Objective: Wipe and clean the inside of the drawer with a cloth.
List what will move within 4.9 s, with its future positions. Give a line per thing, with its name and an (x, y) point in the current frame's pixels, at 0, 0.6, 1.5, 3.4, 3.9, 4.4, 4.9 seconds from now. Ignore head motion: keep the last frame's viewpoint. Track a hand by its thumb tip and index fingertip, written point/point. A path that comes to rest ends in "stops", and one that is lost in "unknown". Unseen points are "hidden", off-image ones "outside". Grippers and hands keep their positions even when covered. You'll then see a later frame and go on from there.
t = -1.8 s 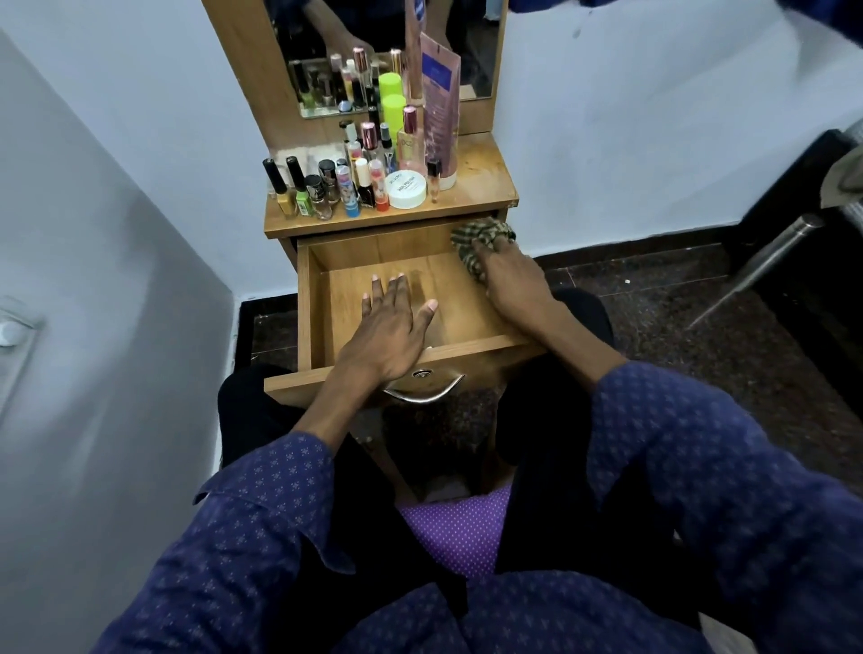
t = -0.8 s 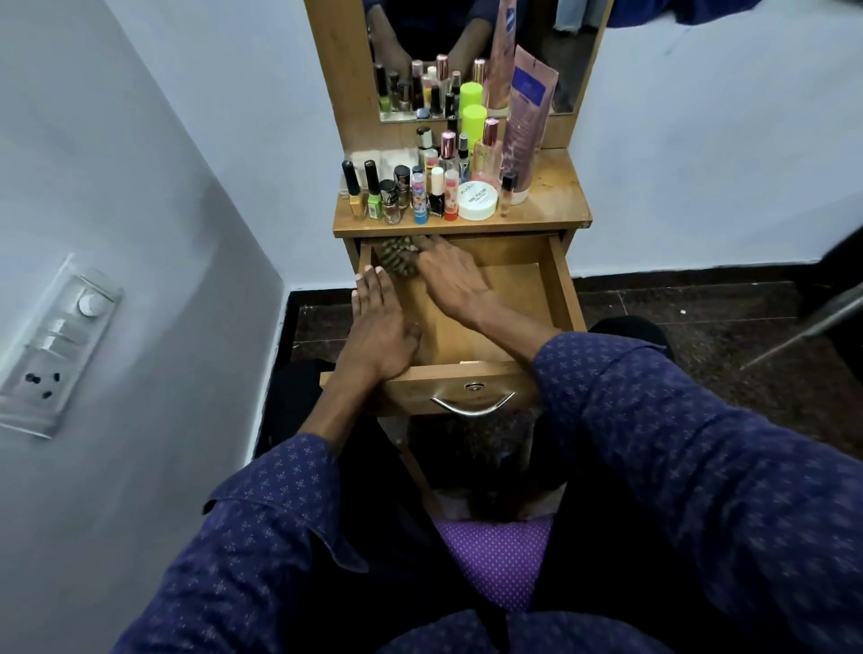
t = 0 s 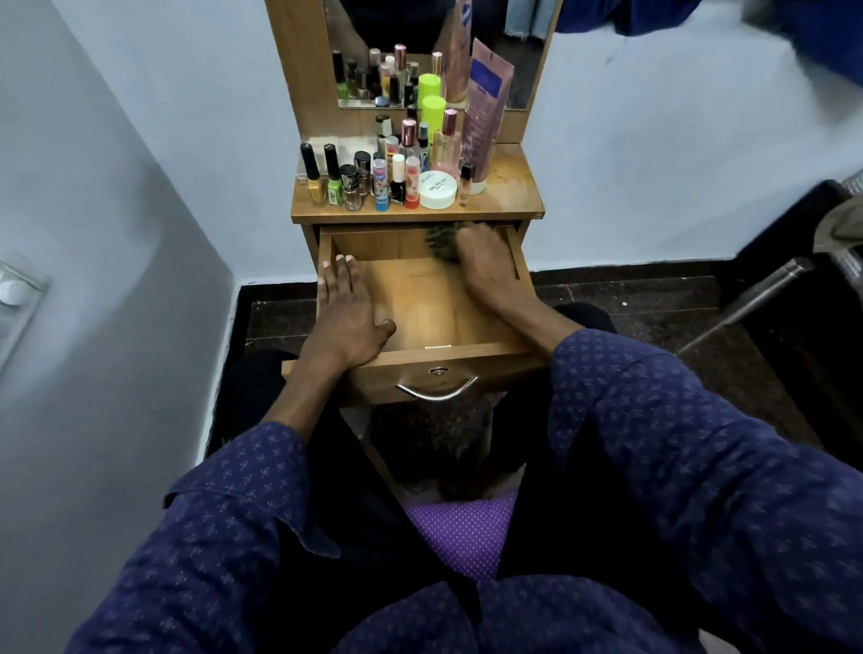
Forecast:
green striped cloth: (444, 241) (468, 242) (478, 333) hidden hidden (360, 279) (347, 262)
left hand: (389, 321)/(346, 260) (394, 320)/(348, 261) (390, 317)/(348, 262) (346, 265)/(335, 256) (347, 272)/(333, 256) (359, 309)/(329, 256) (363, 318)/(317, 246)
right hand: (463, 241)/(467, 250) (487, 259)/(476, 265) (499, 335)/(495, 330) unknown

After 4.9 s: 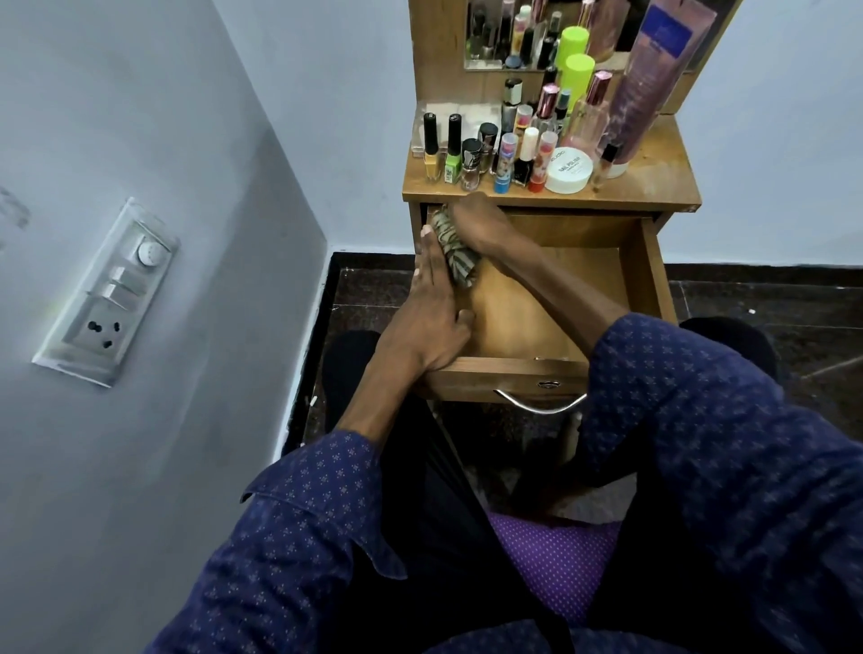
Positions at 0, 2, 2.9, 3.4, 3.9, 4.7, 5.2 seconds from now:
green striped cloth: (454, 247) (479, 281) (460, 269) (572, 297) (493, 340) (549, 325) (510, 309)
left hand: (468, 312)/(429, 229) (464, 295)/(439, 243) stops
right hand: (456, 206)/(448, 229) (484, 292)/(471, 274) (466, 300)/(449, 258) (580, 302)/(577, 284) (508, 343)/(506, 354) (538, 310)/(532, 312) (531, 322)/(499, 296)

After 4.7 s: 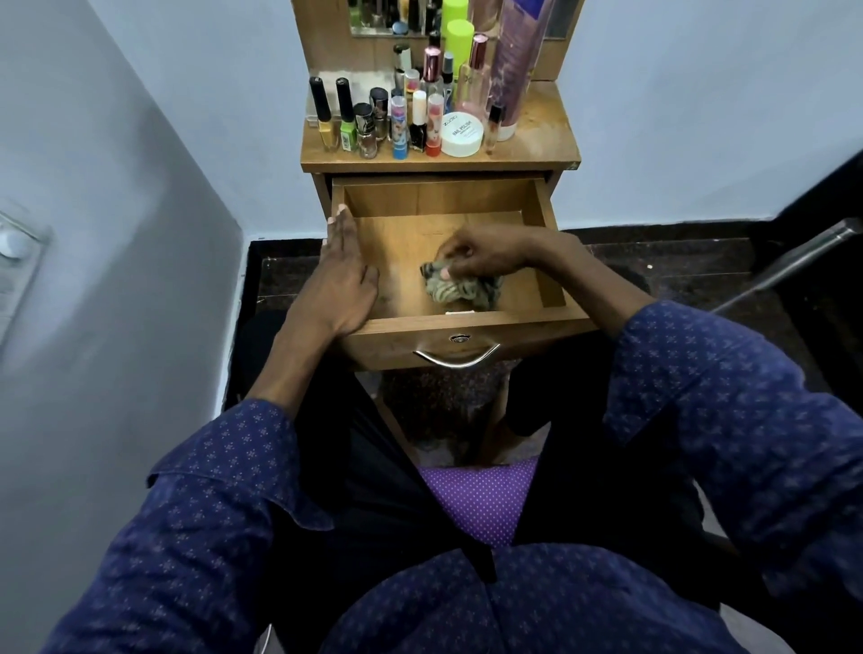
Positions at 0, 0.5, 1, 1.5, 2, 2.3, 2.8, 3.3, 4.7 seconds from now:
green striped cloth: (458, 285) (422, 273) (404, 233) (379, 244) (404, 282) (430, 261) (471, 230) (474, 290) (460, 229)
right hand: (446, 270)/(443, 274) (443, 283)/(411, 262) (415, 232)/(412, 223) (389, 252)/(377, 242) (413, 273)/(397, 261) (363, 239)/(359, 220) (481, 227)/(471, 207) (490, 308)/(479, 305) (490, 220)/(487, 223)

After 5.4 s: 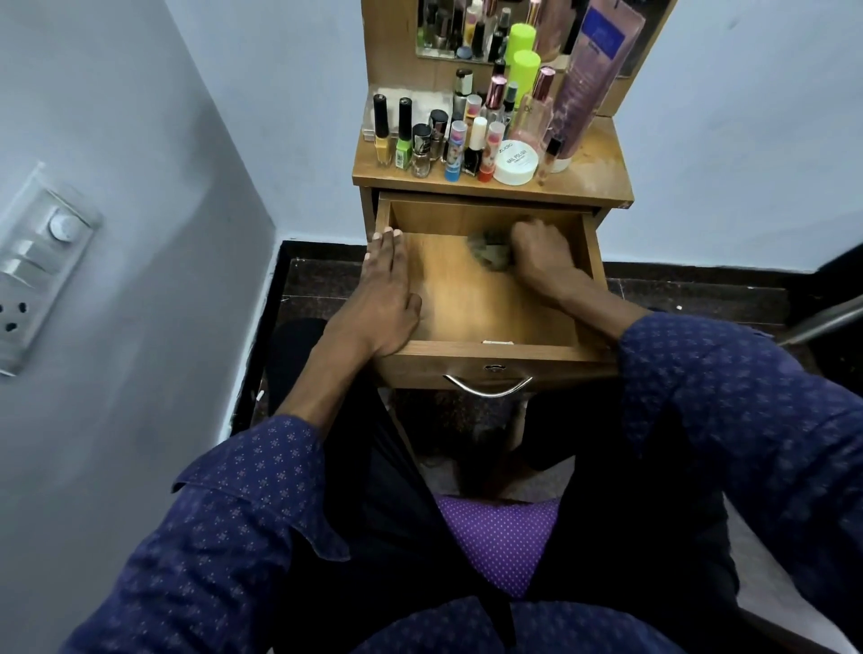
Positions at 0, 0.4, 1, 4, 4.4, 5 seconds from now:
green striped cloth: (492, 251) (518, 311) (434, 333) hidden (496, 333) (448, 289)
left hand: (411, 291)/(392, 234) (411, 289)/(393, 234) (391, 286)/(386, 232) (397, 279)/(390, 232) (391, 286)/(390, 235) (396, 279)/(389, 228)
right hand: (521, 247)/(519, 252) (541, 315)/(543, 307) (413, 324)/(400, 320) unknown

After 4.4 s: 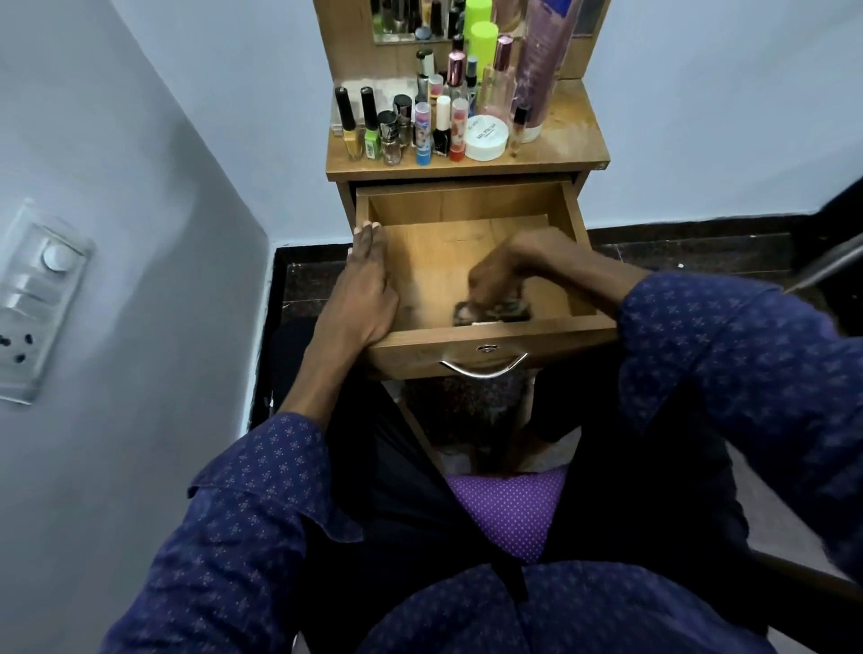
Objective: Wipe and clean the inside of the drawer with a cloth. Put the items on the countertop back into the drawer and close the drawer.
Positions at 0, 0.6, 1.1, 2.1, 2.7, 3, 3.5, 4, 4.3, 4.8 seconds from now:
green striped cloth: (488, 312) (435, 273) (392, 241) (561, 269) (552, 212) (568, 284) (615, 62) (577, 83) (574, 92) (574, 92)
left hand: (377, 278)/(371, 228) (382, 270)/(369, 221) (384, 282)/(373, 224) (400, 274)/(378, 225) (412, 281)/(387, 226) (459, 276)/(437, 206) (511, 182)/(502, 97) (509, 156)/(506, 90) (515, 119)/(505, 62) (336, 33)/(329, 62)
right hand: (487, 288)/(484, 289) (472, 289)/(482, 291) (404, 240)/(397, 235) (574, 288)/(556, 271) (580, 212)/(577, 221) (582, 269)/(579, 261) (629, 48)/(621, 31) (608, 83)/(584, 41) outside (370, 11)/(384, 19)

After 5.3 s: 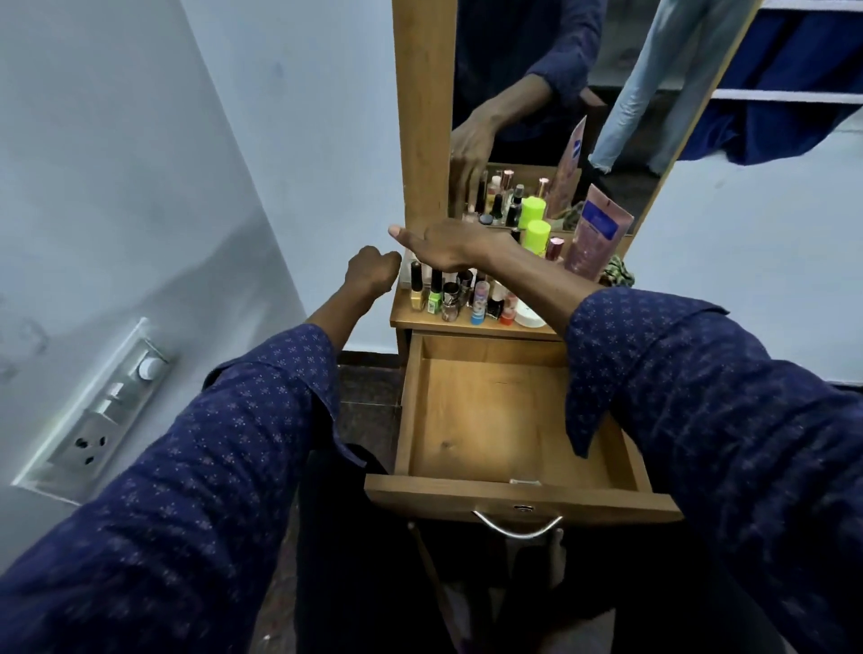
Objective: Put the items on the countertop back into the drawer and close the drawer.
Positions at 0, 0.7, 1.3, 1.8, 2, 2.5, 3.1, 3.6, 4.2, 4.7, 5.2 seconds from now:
clear plastic box: (409, 267) (346, 270) (415, 369) (480, 388) (471, 389) (466, 393) (461, 407) stops
yellow nail polish with black cap: (417, 291) (417, 291) (417, 291) (417, 291) (417, 291) (417, 291) (417, 291) (417, 288) (393, 308) (428, 400) (425, 411)
green nail polish with black cap: (434, 294) (434, 294) (434, 294) (434, 294) (434, 294) (434, 294) (434, 294) (434, 294) (419, 295) (450, 400) (440, 420)
left hand: (393, 253)/(386, 265) (317, 282)/(324, 294) (369, 375)/(380, 377) (430, 385)/(424, 368) (430, 391)/(424, 361) (433, 396)/(427, 366) (411, 319)/(401, 297) (419, 275)/(415, 262) (369, 294)/(373, 288) (418, 390)/(422, 385) (420, 416)/(425, 394)
right hand: (396, 228)/(426, 267) (380, 214)/(372, 216) (445, 365)/(443, 371) (499, 378)/(501, 384) (490, 379)/(492, 386) (485, 390)/(490, 394) (468, 338)/(473, 348) (435, 267)/(444, 259) (421, 269)/(421, 261) (456, 379)/(447, 371) (443, 413)/(441, 401)

